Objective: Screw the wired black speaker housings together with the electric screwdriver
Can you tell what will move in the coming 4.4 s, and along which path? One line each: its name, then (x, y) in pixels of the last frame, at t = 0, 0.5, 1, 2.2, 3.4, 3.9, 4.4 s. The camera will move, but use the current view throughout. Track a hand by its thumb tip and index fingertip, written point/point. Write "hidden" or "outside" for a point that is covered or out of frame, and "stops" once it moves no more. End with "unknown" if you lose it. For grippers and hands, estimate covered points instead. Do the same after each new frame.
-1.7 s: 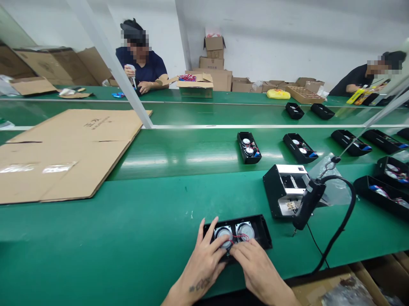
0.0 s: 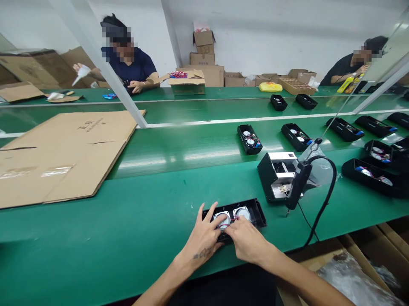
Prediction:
black speaker housing with two drivers: (233, 221) (231, 210) (232, 208) (233, 220) (239, 214) stops
black corded electric screwdriver: (298, 185) (298, 185) (298, 185) (324, 195) hidden hidden (249, 227)
left hand: (224, 246)/(225, 233) (222, 227)/(216, 223) (225, 225)/(214, 220) (227, 240)/(220, 234) (237, 233)/(237, 227) (235, 230)/(240, 220) (235, 228)/(239, 219)
right hand: (236, 241)/(227, 237) (231, 222)/(223, 212) (226, 220)/(221, 212) (304, 187)/(310, 191) unknown

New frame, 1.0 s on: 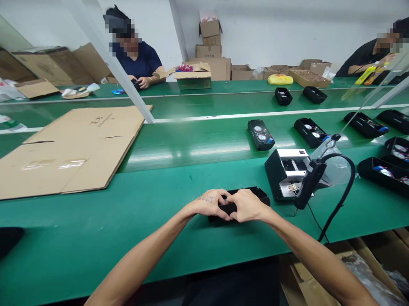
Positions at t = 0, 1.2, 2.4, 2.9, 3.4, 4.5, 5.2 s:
black speaker housing with two drivers: (238, 205) (239, 216) (245, 211) (245, 211) (243, 210) (240, 213) (239, 215)
black corded electric screwdriver: (309, 184) (337, 195) hidden hidden (257, 225) (342, 205) (296, 219)
left hand: (231, 221)/(220, 216) (233, 235)/(226, 230) (242, 230)/(242, 223) (241, 226)/(246, 217) (241, 225)/(245, 216) (247, 227)/(246, 225) (247, 228)/(245, 227)
right hand: (232, 216)/(227, 208) (317, 186)/(322, 190) unknown

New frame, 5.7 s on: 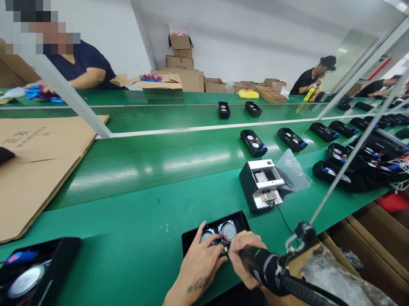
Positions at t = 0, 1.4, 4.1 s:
black speaker housing with two drivers: (216, 239) (221, 258) (213, 220)
black corded electric screwdriver: (261, 265) (274, 200) (274, 200)
left hand: (225, 253)/(223, 256) (178, 295)/(195, 285) unknown
right hand: (229, 256)/(236, 253) (248, 241)/(249, 229) (231, 214)/(234, 194)

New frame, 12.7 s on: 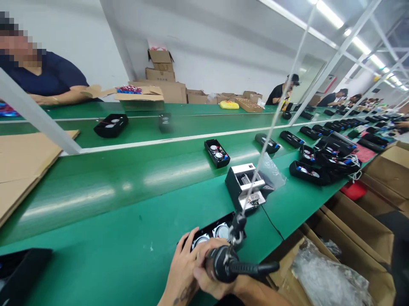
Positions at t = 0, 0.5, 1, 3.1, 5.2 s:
black speaker housing with two drivers: (211, 240) (209, 249) (209, 247) hidden (193, 159)
black corded electric screwdriver: hidden (284, 184) (283, 207) (264, 196) (257, 197)
left hand: (203, 255)/(211, 249) (199, 268)/(200, 264) (215, 259)/(219, 254) unknown

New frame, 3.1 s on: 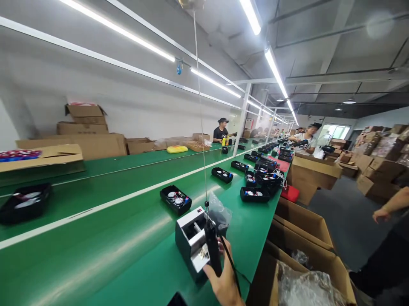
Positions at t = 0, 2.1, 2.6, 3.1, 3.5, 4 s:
black corded electric screwdriver: (213, 248) (206, 254) stops

